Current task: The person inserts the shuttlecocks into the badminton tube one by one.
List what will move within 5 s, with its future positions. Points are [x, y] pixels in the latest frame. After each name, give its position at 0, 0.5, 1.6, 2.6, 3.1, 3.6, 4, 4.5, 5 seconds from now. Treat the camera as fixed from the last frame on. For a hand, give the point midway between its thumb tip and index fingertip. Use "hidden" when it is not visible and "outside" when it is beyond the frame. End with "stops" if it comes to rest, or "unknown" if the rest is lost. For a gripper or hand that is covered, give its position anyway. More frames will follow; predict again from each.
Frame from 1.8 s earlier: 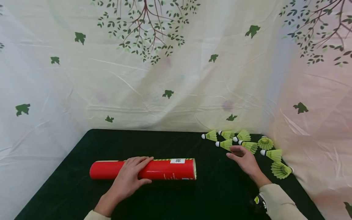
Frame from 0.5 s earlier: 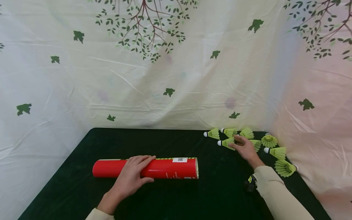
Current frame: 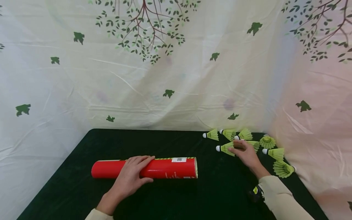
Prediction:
yellow shuttlecock: [226, 149] [218, 160] [200, 168] hidden hidden hidden hidden hidden hidden
right hand: [231, 144] [224, 155] [205, 162] [198, 163] [197, 162] [195, 162] [199, 160] [213, 149] [219, 138]

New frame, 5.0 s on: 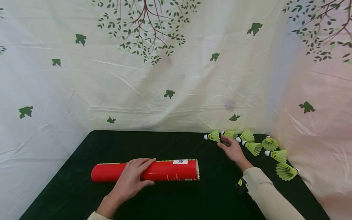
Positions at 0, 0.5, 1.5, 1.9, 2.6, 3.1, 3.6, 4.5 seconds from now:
yellow shuttlecock: [213, 136] [212, 136] [207, 136] [208, 138] [207, 138] [207, 139] [209, 147] [209, 168]
right hand: [220, 139] [220, 132] [214, 135] [214, 135] [212, 136] [212, 136] [216, 143] [219, 163]

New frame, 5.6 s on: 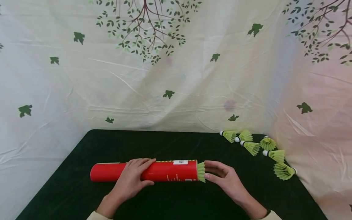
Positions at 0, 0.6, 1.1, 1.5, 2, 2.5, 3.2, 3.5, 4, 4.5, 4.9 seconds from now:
right hand: [207, 167] [204, 167] [200, 166] [198, 164] [197, 163] [197, 161] [221, 147] [229, 139] [234, 134] [231, 134] [230, 134]

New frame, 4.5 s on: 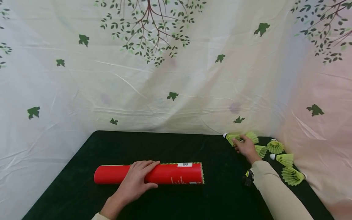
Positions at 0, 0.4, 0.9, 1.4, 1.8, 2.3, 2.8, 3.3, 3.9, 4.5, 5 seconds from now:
yellow shuttlecock: [232, 138] [233, 138] [231, 143] [226, 152] [223, 167] [214, 178] [209, 181] [208, 179] [207, 179] [204, 179] hidden
right hand: [237, 137] [236, 137] [234, 139] [232, 148] [231, 160] [223, 171] [213, 172] [213, 171] [211, 171] [208, 172] [206, 171]

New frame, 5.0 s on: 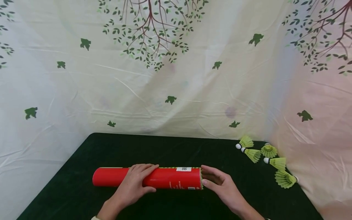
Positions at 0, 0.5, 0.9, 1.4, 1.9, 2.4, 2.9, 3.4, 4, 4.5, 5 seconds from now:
yellow shuttlecock: [252, 154] [252, 154] [252, 154] [252, 154] [252, 154] [252, 154] [251, 154] [250, 153] [250, 154] [249, 156] [239, 161]
right hand: [203, 172] [204, 174] [202, 173] [205, 174] [230, 163] [256, 155] [259, 151] [256, 150] [256, 151] [255, 153] [247, 158]

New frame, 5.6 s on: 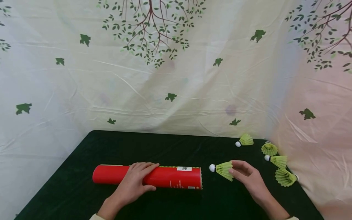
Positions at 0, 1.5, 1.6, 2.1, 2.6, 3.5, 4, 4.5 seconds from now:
yellow shuttlecock: [223, 169] [206, 179] [206, 179] [204, 181] [204, 180] hidden hidden hidden
right hand: [232, 164] [212, 172] [211, 172] [205, 173] [207, 173] [206, 172] [204, 172] [217, 163]

